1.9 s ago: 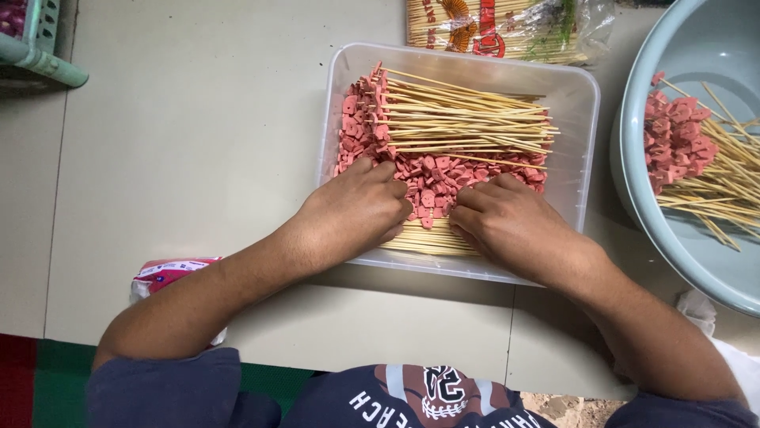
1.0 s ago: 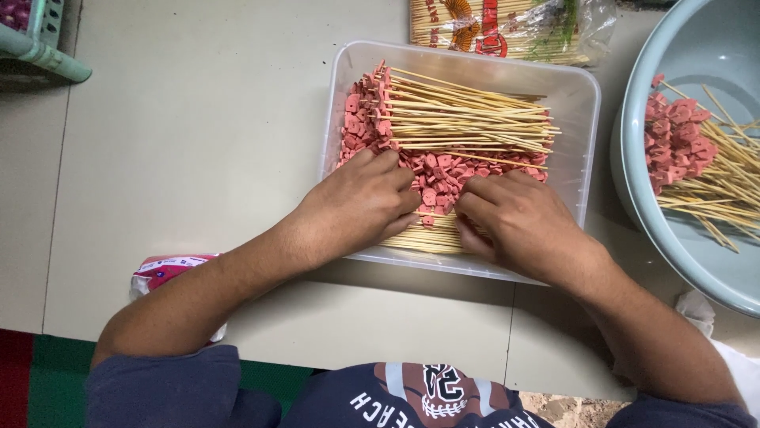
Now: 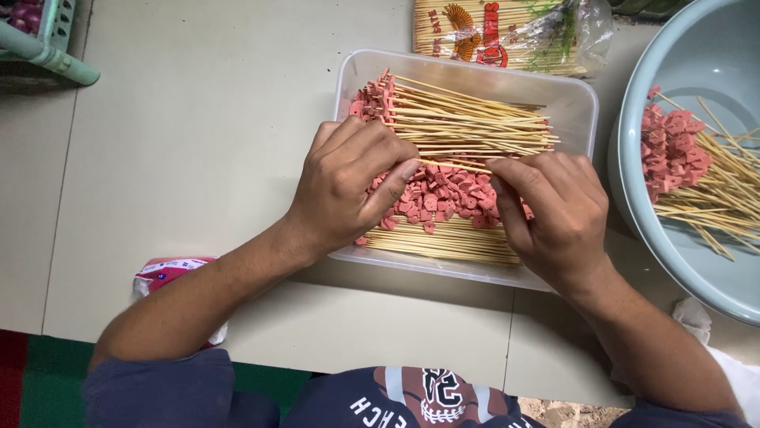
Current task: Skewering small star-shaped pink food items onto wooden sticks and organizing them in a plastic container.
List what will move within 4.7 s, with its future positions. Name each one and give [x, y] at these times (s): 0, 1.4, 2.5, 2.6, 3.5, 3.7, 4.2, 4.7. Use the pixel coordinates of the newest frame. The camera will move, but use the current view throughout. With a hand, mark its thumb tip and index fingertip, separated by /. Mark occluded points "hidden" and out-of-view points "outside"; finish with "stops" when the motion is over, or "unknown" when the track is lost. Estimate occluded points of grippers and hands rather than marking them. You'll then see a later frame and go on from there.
thin wooden skewer: [508, 174] [545, 191] [538, 195] [538, 197] [535, 197] [533, 195] [506, 168] [481, 128]
pink star-shaped food piece: hidden hidden [442, 179] [443, 179] [437, 178] [437, 179] [405, 147] [381, 116]
left hand: [414, 167]/[419, 161] [400, 204]/[408, 186] [433, 190]/[445, 175] [433, 192]/[445, 175] [434, 191]/[444, 158] [428, 180]/[430, 174] [392, 148]/[389, 153] [366, 113]/[363, 111]
right hand: [495, 172]/[490, 166] [490, 179]/[482, 176] [484, 185]/[474, 182] [482, 187]/[473, 183] [473, 196]/[475, 176] [474, 195]/[474, 177] [527, 173]/[504, 177] [486, 174]/[481, 136]

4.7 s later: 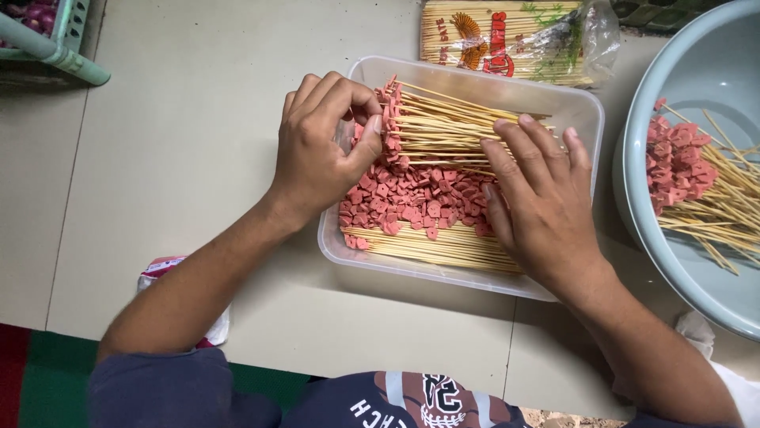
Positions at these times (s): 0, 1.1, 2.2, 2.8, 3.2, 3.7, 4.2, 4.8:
thin wooden skewer: hidden hidden hidden hidden hidden [520, 189] [561, 203] [549, 201]
left hand: [372, 120]/[370, 119] [425, 198]/[431, 185] [402, 236]/[401, 226] [401, 230]/[397, 226] [421, 221]/[415, 207] [429, 184]/[429, 174] [427, 195]/[427, 178] [400, 214]/[411, 205]
right hand: [490, 183]/[486, 145] [503, 237]/[497, 232] [464, 238]/[471, 238] [465, 240]/[463, 235] [461, 223]/[455, 216] [503, 188]/[488, 178] [503, 189]/[488, 173] [496, 194]/[480, 183]

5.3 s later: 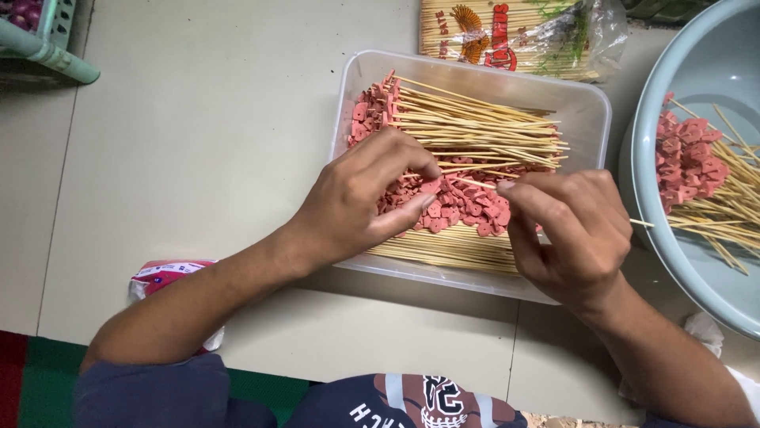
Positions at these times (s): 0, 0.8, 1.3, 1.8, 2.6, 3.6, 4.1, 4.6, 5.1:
thin wooden skewer: [552, 201] [545, 201] [544, 202] [542, 206] [518, 181] [485, 168] [479, 169] stops
pink star-shaped food piece: [431, 187] [432, 182] [436, 188] [440, 189] [415, 178] [396, 170] hidden hidden hidden
left hand: [432, 192]/[432, 175] [430, 190]/[445, 166] [433, 197]/[449, 175] [438, 204]/[450, 167] [400, 174]/[395, 175] [382, 155]/[369, 170] [410, 207]/[396, 192] [414, 238]/[412, 234] [397, 244]/[397, 235]
right hand: [517, 189]/[506, 188] [498, 198]/[492, 188] [495, 202]/[484, 193] [489, 204]/[479, 197] [517, 182]/[498, 191] [481, 195]/[474, 180] [484, 191]/[488, 181] [446, 244]/[460, 235] [461, 256]/[462, 238]

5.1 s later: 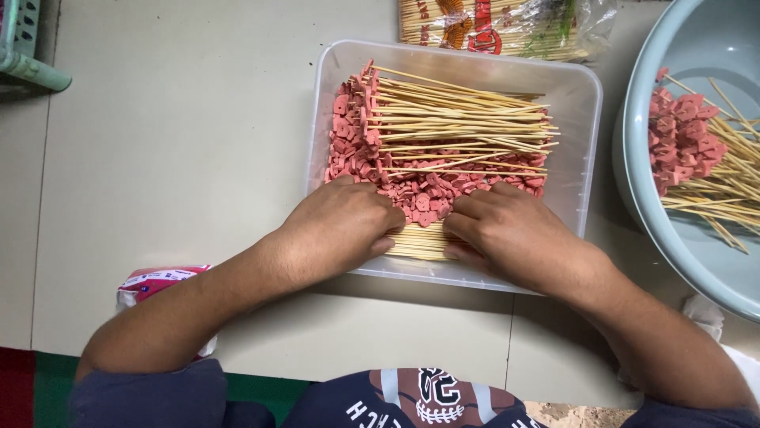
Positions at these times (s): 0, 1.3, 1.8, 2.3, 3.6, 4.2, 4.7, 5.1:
thin wooden skewer: hidden hidden hidden [508, 186] [542, 193] [540, 193] [532, 184] [518, 197]
pink star-shaped food piece: hidden hidden hidden hidden hidden hidden [419, 206] [410, 170]
left hand: [387, 241]/[387, 232] [388, 234]/[382, 231] [408, 211]/[406, 197] [392, 178]/[391, 169] [405, 236]/[413, 219] [398, 234]/[405, 224] [412, 209]/[420, 199] [395, 181]/[404, 167]
right hand: [453, 250]/[453, 232] [457, 238]/[451, 227] [454, 214]/[443, 211] [474, 187]/[469, 178] [485, 189]/[472, 170] [485, 192]/[470, 172] [508, 174]/[485, 160] [485, 190]/[467, 186]

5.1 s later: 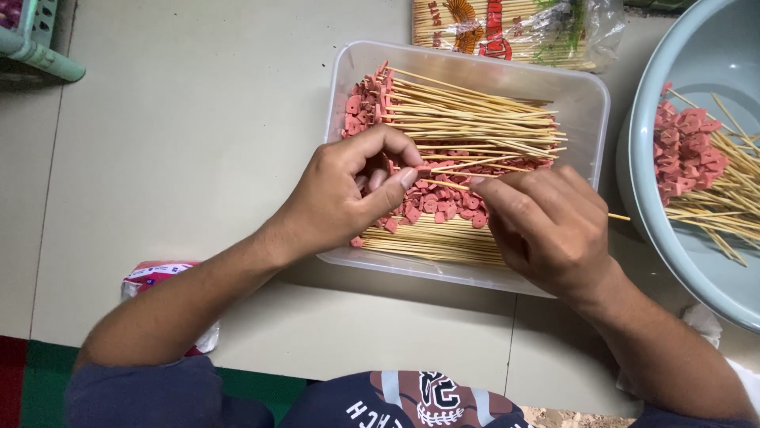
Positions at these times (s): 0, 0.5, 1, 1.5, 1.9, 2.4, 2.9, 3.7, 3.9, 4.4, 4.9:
thin wooden skewer: [527, 199] [529, 194] [528, 196] [526, 196] [524, 183] [487, 161] [485, 154] hidden hidden hidden hidden
pink star-shaped food piece: [422, 169] [425, 170] [428, 173] [429, 172] [422, 170] [393, 161] [394, 157] hidden hidden hidden hidden
left hand: [406, 179]/[415, 165] [415, 188]/[420, 170] [417, 184]/[424, 171] [415, 181]/[421, 171] [413, 177]/[414, 170] [387, 160]/[385, 151] [384, 142]/[375, 162] [409, 182]/[408, 166] [415, 220]/[418, 207] [398, 245]/[398, 227] [395, 243]/[397, 227]
right hand: [494, 191]/[477, 186] [494, 189]/[477, 176] [492, 192]/[474, 181] [491, 189]/[473, 182] [498, 187]/[486, 186] [488, 180]/[479, 167] [480, 185]/[477, 165] [482, 183]/[479, 165] [464, 211]/[460, 200] [451, 245]/[455, 233] [457, 249]/[455, 230]

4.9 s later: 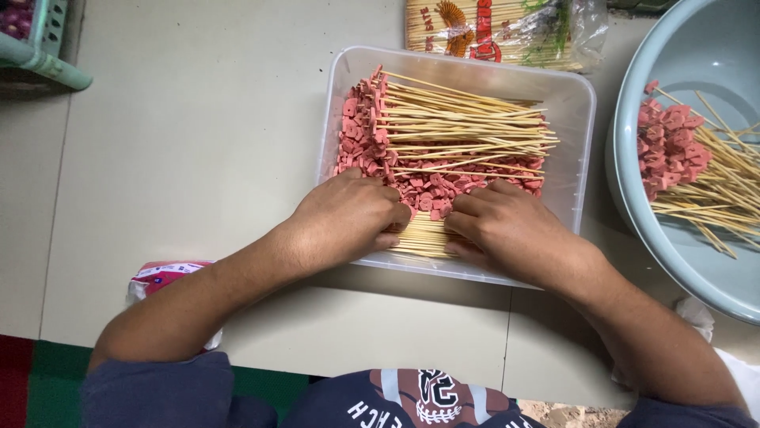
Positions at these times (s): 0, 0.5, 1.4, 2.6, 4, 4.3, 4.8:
left hand: [393, 241]/[395, 226] [395, 242]/[399, 224] [396, 239]/[397, 224] [400, 240]/[399, 225] [393, 221]/[387, 224] [389, 229]/[387, 226] [404, 220]/[396, 218]
right hand: [454, 246]/[452, 228] [452, 247]/[447, 226] [470, 246]/[471, 230] [469, 250]/[478, 236] [471, 240]/[475, 229] [472, 240]/[471, 228] [469, 230]/[462, 212]

